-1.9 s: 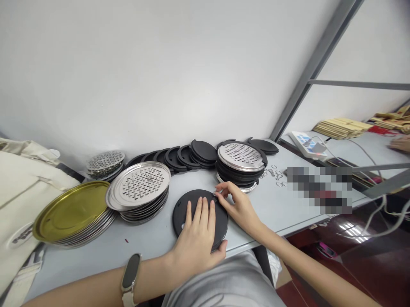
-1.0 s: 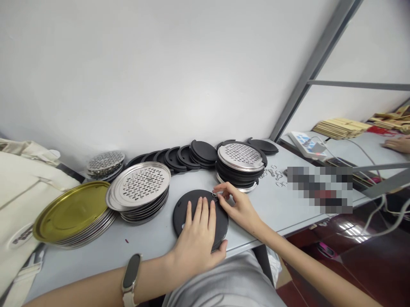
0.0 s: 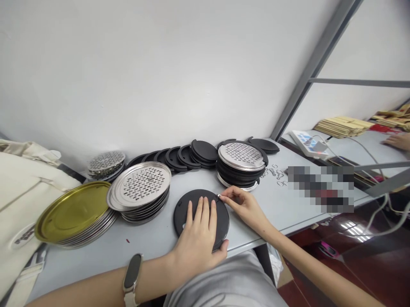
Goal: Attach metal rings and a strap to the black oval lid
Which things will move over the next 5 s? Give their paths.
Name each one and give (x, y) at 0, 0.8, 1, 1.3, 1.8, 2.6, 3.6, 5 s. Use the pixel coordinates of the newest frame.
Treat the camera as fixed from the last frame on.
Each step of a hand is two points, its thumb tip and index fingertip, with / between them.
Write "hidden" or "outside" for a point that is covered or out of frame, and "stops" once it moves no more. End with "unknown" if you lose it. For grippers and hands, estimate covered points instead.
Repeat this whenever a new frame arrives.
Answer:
right hand: (221, 197)/(221, 198) (224, 192)/(224, 193) (224, 193)/(224, 197) (222, 193)/(221, 194) (219, 196)/(223, 205) (219, 201)/(228, 208) (219, 203)/(226, 211) (220, 200)/(223, 209)

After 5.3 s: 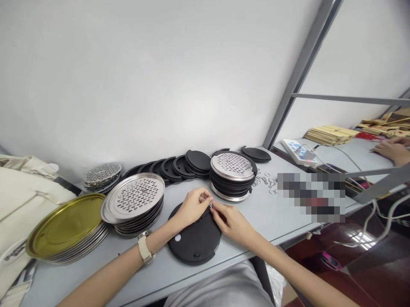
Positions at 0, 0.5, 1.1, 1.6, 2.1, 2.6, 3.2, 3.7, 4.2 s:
left hand: (214, 196)/(212, 201) (215, 198)/(213, 202) (215, 199)/(215, 203) (213, 198)/(214, 202) (212, 200)/(215, 203) (212, 202)/(215, 204) (212, 203)/(214, 205) (211, 203)/(213, 207) (210, 204)/(209, 210)
right hand: (213, 211)/(214, 218) (215, 211)/(216, 216) (217, 211)/(220, 218) (215, 211)/(219, 219) (215, 213)/(218, 219) (216, 214)/(219, 221) (215, 215)/(216, 223) (215, 215)/(214, 223) (215, 216)/(219, 225)

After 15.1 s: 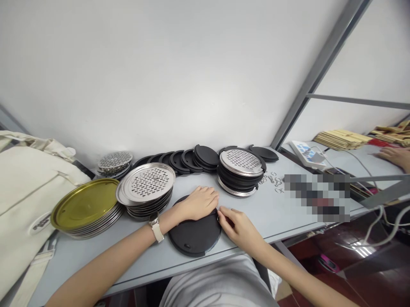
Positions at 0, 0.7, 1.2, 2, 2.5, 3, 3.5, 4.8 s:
left hand: (216, 203)/(215, 204) (217, 203)/(213, 205) (217, 200)/(214, 203) (217, 199)/(214, 203) (217, 199)/(214, 203) (217, 199)/(215, 203) (219, 199)/(215, 203) (212, 194)/(213, 202)

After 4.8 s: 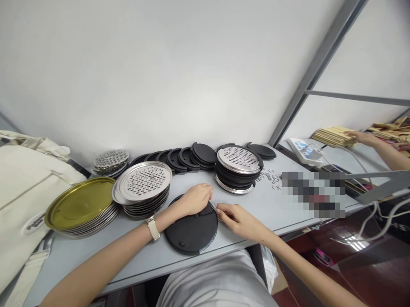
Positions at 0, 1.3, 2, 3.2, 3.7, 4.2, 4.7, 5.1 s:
black oval lid: (191, 224) (191, 224) (195, 224) (201, 216) stops
small metal ring clip: (215, 207) (218, 198) (217, 203) (218, 198) stops
left hand: (209, 191)/(210, 200) (220, 197)/(223, 196) (193, 271)/(210, 212) (207, 250)/(217, 204) (206, 247)/(216, 204) stops
right hand: (217, 212)/(227, 222) (218, 205)/(222, 213) (221, 205)/(216, 200) (221, 198)/(217, 198) stops

